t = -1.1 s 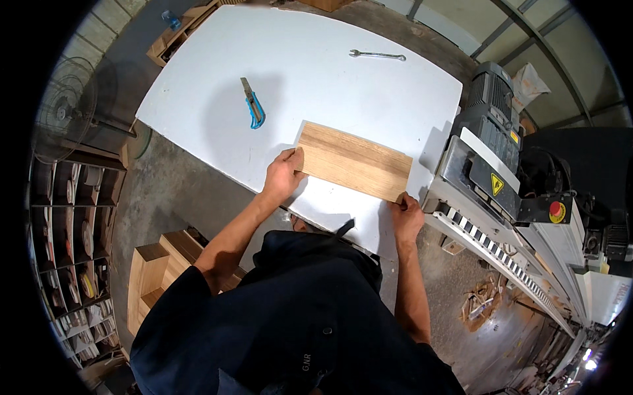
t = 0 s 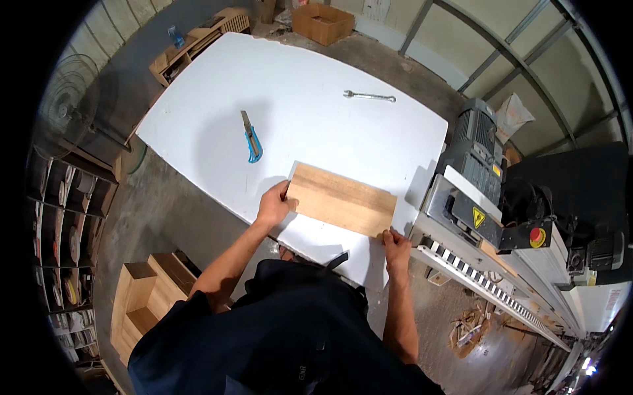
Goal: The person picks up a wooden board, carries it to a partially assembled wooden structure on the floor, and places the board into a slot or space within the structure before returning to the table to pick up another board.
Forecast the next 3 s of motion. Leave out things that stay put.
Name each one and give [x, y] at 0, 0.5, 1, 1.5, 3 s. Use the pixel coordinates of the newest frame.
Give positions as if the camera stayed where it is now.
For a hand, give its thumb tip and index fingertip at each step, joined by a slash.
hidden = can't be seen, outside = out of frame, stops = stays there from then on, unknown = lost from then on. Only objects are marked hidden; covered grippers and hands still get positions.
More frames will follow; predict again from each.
light wooden board: hidden [476, 239] [451, 206] [374, 202] [344, 199]
left hand: [296, 203]/[296, 189] [291, 200]/[288, 180] [319, 200]/[317, 180] [328, 201]/[331, 182] [296, 195]/[295, 184]
right hand: [385, 232]/[385, 233] [395, 224]/[392, 225] [433, 203]/[420, 202] [406, 222]/[406, 218] [389, 226]/[388, 227]

